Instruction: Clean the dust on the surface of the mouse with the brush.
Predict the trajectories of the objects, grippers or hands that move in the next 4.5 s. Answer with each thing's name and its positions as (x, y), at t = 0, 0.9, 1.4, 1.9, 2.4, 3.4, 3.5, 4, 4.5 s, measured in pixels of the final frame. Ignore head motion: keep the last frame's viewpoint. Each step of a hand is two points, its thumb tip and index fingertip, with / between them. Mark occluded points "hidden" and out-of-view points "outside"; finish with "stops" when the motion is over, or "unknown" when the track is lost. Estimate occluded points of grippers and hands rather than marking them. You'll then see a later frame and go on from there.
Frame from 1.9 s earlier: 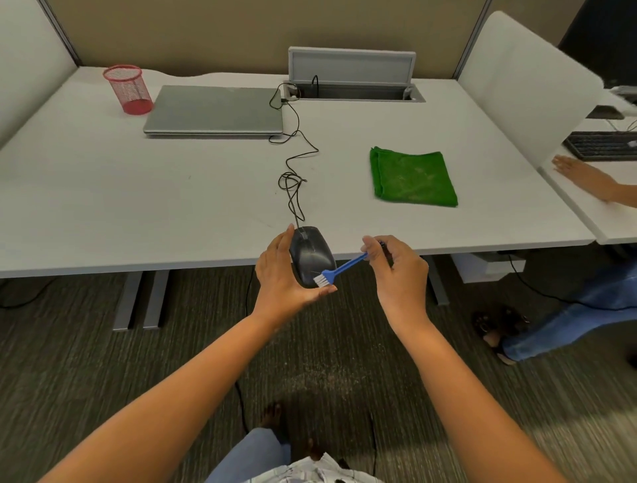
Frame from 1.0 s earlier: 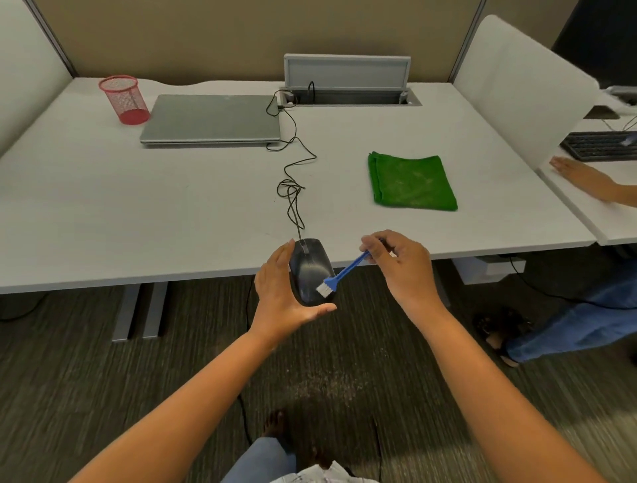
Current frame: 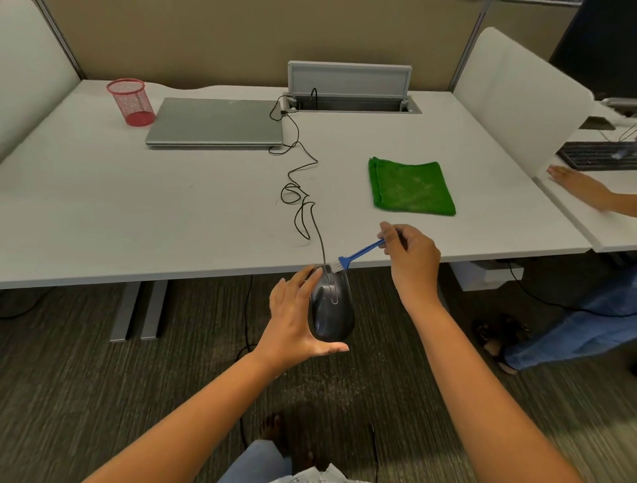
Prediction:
black wired mouse: (331, 305) (336, 301) (337, 294) (341, 293) (343, 295) (341, 297) (341, 297) (337, 293) (332, 287)
small blue brush: (363, 251) (379, 249) (347, 269) (365, 237) (367, 240) (365, 247) (371, 241) (362, 238) (348, 254)
left hand: (350, 345)/(321, 265) (355, 344)/(326, 260) (359, 333)/(321, 252) (358, 336)/(330, 249) (363, 337)/(332, 249) (360, 341)/(333, 253) (360, 341)/(333, 254) (357, 335)/(327, 249) (352, 328)/(316, 245)
right hand: (386, 222)/(378, 233) (407, 221)/(397, 233) (359, 229)/(356, 246) (377, 205)/(374, 215) (377, 211)/(374, 220) (377, 208)/(373, 225) (381, 201)/(378, 218) (370, 207)/(367, 220) (349, 226)/(351, 236)

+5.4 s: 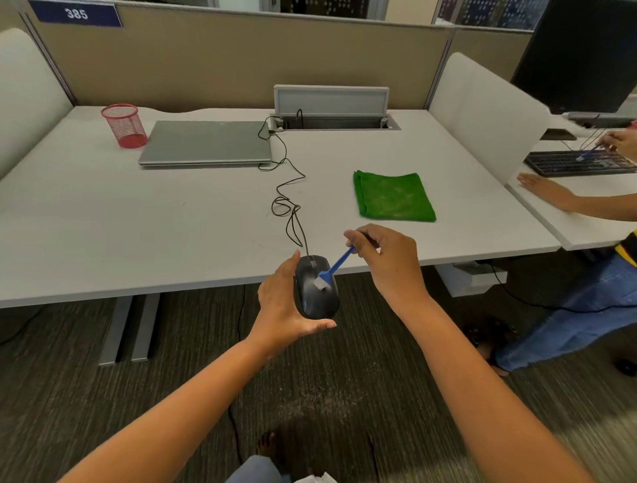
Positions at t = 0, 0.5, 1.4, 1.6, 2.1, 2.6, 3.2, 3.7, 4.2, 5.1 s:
black wired mouse: (316, 288) (323, 300) (314, 281) (315, 279) (309, 276) (305, 278) (309, 279) (313, 285) stops
small blue brush: (339, 262) (346, 242) (345, 247) (341, 252) (337, 241) (331, 253) (333, 251) (328, 250) (319, 245) (310, 263)
left hand: (339, 324)/(298, 251) (342, 342)/(315, 259) (337, 317)/(296, 246) (337, 313)/(295, 244) (331, 308)/(289, 241) (328, 310)/(285, 244) (332, 311)/(288, 245) (336, 321)/(291, 248) (336, 320)/(293, 247) (336, 319)/(297, 245)
right hand: (344, 227)/(342, 241) (353, 212)/(351, 223) (356, 212)/(352, 227) (348, 218)/(346, 231) (354, 212)/(349, 220) (344, 223)/(339, 231) (341, 220)/(337, 232) (332, 222)/(333, 230) (314, 231)/(317, 232) (310, 246)/(312, 246)

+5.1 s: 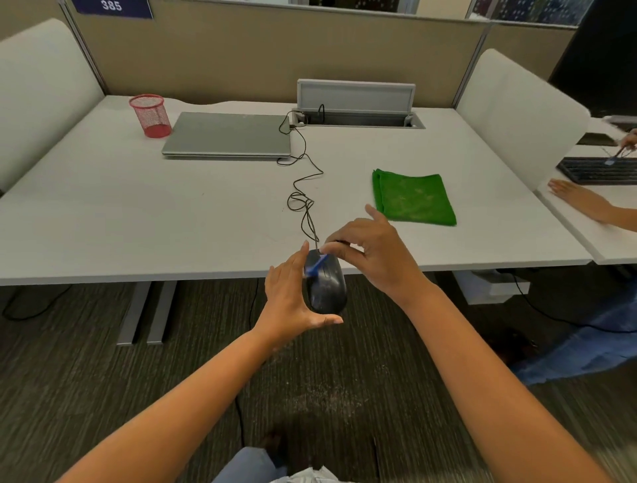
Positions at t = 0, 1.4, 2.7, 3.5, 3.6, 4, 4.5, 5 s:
black wired mouse: (324, 283) (311, 271) (315, 265) (328, 277) (329, 278) (329, 270) (320, 263) (318, 259)
small blue brush: (320, 261) (327, 269) (325, 270) (372, 240) (367, 240) (380, 247) stops
left hand: (345, 319)/(309, 242) (333, 303)/(288, 234) (340, 297)/(295, 228) (346, 315)/(315, 238) (348, 315)/(317, 240) (349, 306)/(313, 234) (342, 294)/(302, 229) (342, 288)/(298, 226)
right hand: (321, 244)/(324, 244) (333, 247)/(331, 249) (325, 247)/(327, 250) (391, 215)/(385, 223) (395, 212)/(385, 224) (410, 220)/(400, 230) stops

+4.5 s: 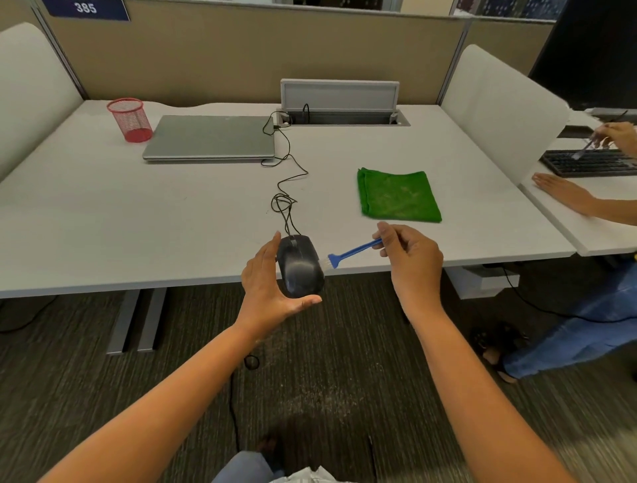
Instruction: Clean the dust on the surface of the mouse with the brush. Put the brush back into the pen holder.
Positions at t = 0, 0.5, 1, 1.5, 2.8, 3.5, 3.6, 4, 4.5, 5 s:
black wired mouse: (300, 266) (297, 262) (298, 256) (275, 206) (214, 177) stops
small blue brush: (355, 250) (360, 251) (359, 255) (342, 237) (295, 181) (279, 173) (270, 168) (205, 143) (143, 102) (131, 115)
left hand: (323, 297)/(280, 232) (322, 291)/(276, 229) (320, 283)/(279, 224) (291, 231)/(256, 180) (223, 192)/(204, 160) (198, 178)/(187, 157) (180, 170)/(169, 154) (137, 172)/(120, 166) (137, 179)/(123, 175) (138, 182)/(125, 176)
right hand: (383, 224)/(373, 230) (387, 224)/(377, 230) (390, 231)/(378, 240) (369, 218)/(358, 225) (306, 175)/(298, 180) (291, 168)/(282, 172) (282, 161)/(274, 166) (216, 131)/(210, 137) (150, 94)/(147, 100) (140, 89)/(148, 105)

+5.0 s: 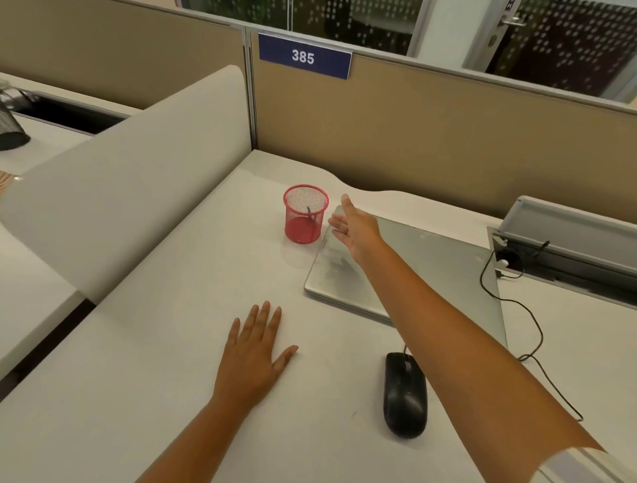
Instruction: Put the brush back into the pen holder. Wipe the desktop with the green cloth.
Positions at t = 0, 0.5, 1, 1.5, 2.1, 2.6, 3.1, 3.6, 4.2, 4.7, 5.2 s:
folded green cloth: outside outside outside outside outside outside outside outside (337, 475) (238, 428) outside
left hand: (291, 343)/(274, 310) (307, 342)/(295, 306) (492, 427)/(482, 369) outside (502, 458)/(485, 409) (449, 481)/(453, 458) outside outside outside/(373, 465) outside/(269, 409) outside
right hand: (341, 197)/(339, 211) (400, 339)/(420, 301) outside outside outside outside/(543, 464) outside outside outside outside outside

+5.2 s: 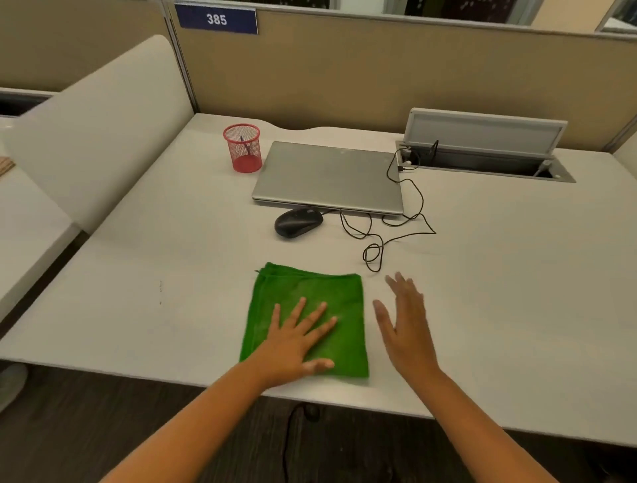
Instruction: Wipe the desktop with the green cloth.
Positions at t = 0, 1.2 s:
folded green cloth: (308, 321) (257, 291)
left hand: (333, 361)/(336, 313) (256, 308)/(244, 275)
right hand: (376, 300)/(385, 276) (369, 323)/(381, 288)

